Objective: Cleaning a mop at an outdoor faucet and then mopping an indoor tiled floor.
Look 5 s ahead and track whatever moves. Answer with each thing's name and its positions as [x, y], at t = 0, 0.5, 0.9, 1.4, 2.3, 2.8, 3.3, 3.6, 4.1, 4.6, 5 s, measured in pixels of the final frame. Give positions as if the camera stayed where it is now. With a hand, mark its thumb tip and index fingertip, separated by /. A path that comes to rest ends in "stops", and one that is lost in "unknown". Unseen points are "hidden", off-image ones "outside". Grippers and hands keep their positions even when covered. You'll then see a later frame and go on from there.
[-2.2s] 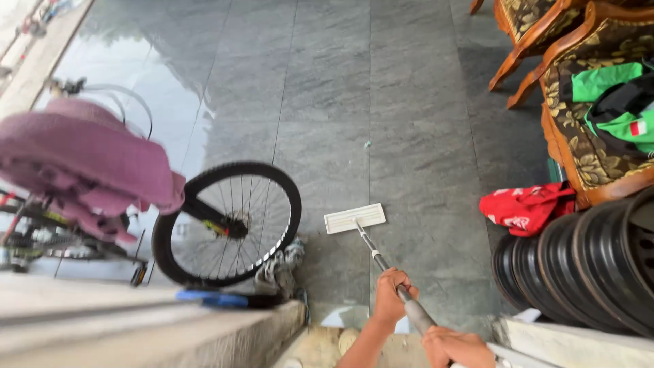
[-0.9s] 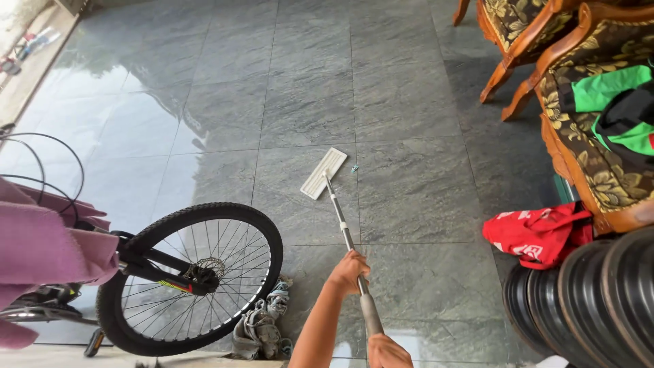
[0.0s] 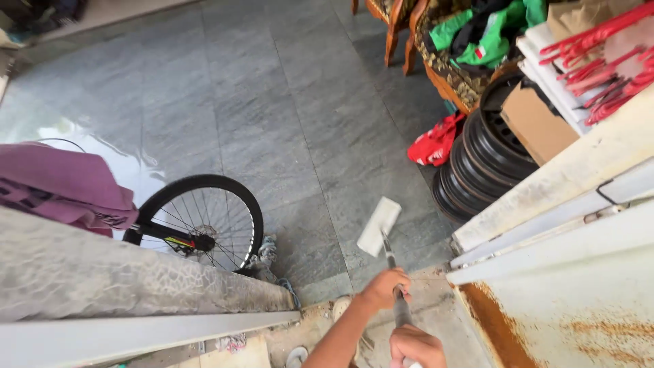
flat mop with white head and grey handle: [391, 260] [294, 189] [278, 148] [284, 132] [323, 170] [309, 131] [305, 150] [307, 148] [311, 160] [327, 194] [342, 214]
left hand: [407, 296]/[399, 290] [325, 218]/[319, 219] [305, 185]/[298, 183] [309, 172]/[302, 170] [345, 211]/[338, 207] [343, 178]/[336, 175] [326, 198]/[321, 195] [330, 197]/[325, 195] [332, 204]/[326, 200] [351, 233]/[344, 229] [367, 249]/[358, 246]
right hand: [390, 364]/[408, 360] [311, 262]/[321, 259] [283, 184]/[292, 187] [282, 149]/[291, 159] [335, 249]/[341, 253] [333, 160]/[337, 179] [301, 181]/[306, 193] [306, 196]/[314, 206] [318, 212]/[329, 220] [342, 266]/[359, 267] [358, 302]/[375, 304]

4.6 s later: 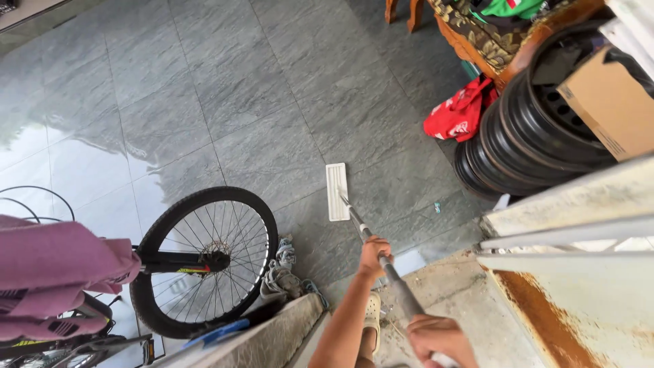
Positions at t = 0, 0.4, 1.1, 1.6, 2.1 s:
flat mop with white head and grey handle: [364, 229] [388, 256] [349, 205] [357, 172] [368, 168]
left hand: [391, 257]/[382, 255] [416, 282]/[406, 280] [378, 234]/[371, 232] [380, 204]/[376, 199] [386, 206]/[385, 202]
right hand: [419, 363]/[438, 355] outside [402, 294]/[416, 305] [418, 269]/[428, 275] [428, 254]/[445, 260]

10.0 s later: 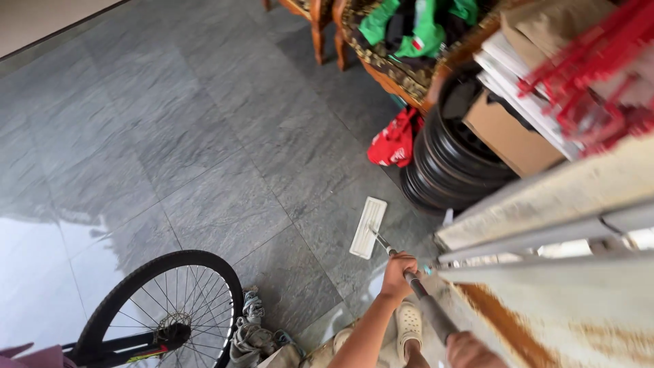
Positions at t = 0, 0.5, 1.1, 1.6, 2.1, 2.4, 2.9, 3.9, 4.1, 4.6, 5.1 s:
flat mop with white head and grey handle: [391, 251] [357, 188] [360, 264] [421, 207] [379, 309] [302, 364] [453, 254] [242, 258] [211, 245] [260, 221] [291, 205]
left hand: [419, 276]/[407, 273] [385, 205]/[380, 206] [374, 268]/[355, 263] [472, 212]/[461, 217] [391, 295]/[388, 291] [350, 341]/[344, 338] [483, 270]/[481, 262] [298, 279]/[280, 265] [289, 286]/[264, 275] [314, 264]/[282, 254] [338, 198]/[331, 195]
right hand: [466, 362]/[471, 360] [460, 237]/[453, 247] [428, 216]/[430, 224] [565, 231]/[563, 240] outside outside [545, 325]/[562, 317] [307, 313]/[323, 307] [267, 272]/[278, 276] [324, 226]/[329, 232] [408, 158]/[409, 162]

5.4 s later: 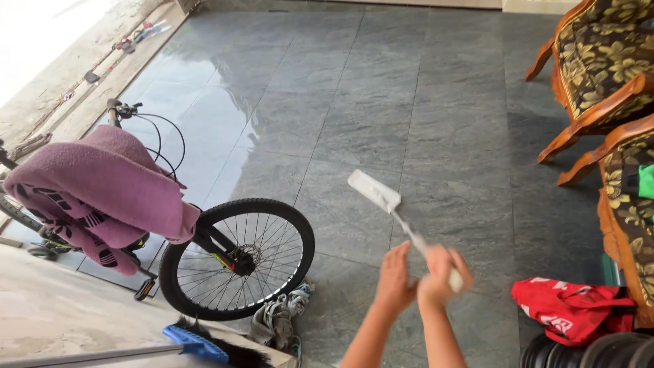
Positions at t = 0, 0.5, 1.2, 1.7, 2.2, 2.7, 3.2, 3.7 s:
flat mop with white head and grey handle: [409, 230] [439, 260] [488, 242] [547, 328] [595, 328] [597, 261] outside outside
left hand: [419, 281]/[408, 248] [428, 336]/[419, 324] [446, 356]/[443, 338] outside/[524, 361] outside outside/[535, 347] outside outside/[494, 367]
right hand: [444, 254]/[438, 261] [506, 331]/[505, 348] [492, 298]/[494, 311] outside outside [621, 302]/[613, 312] outside outside

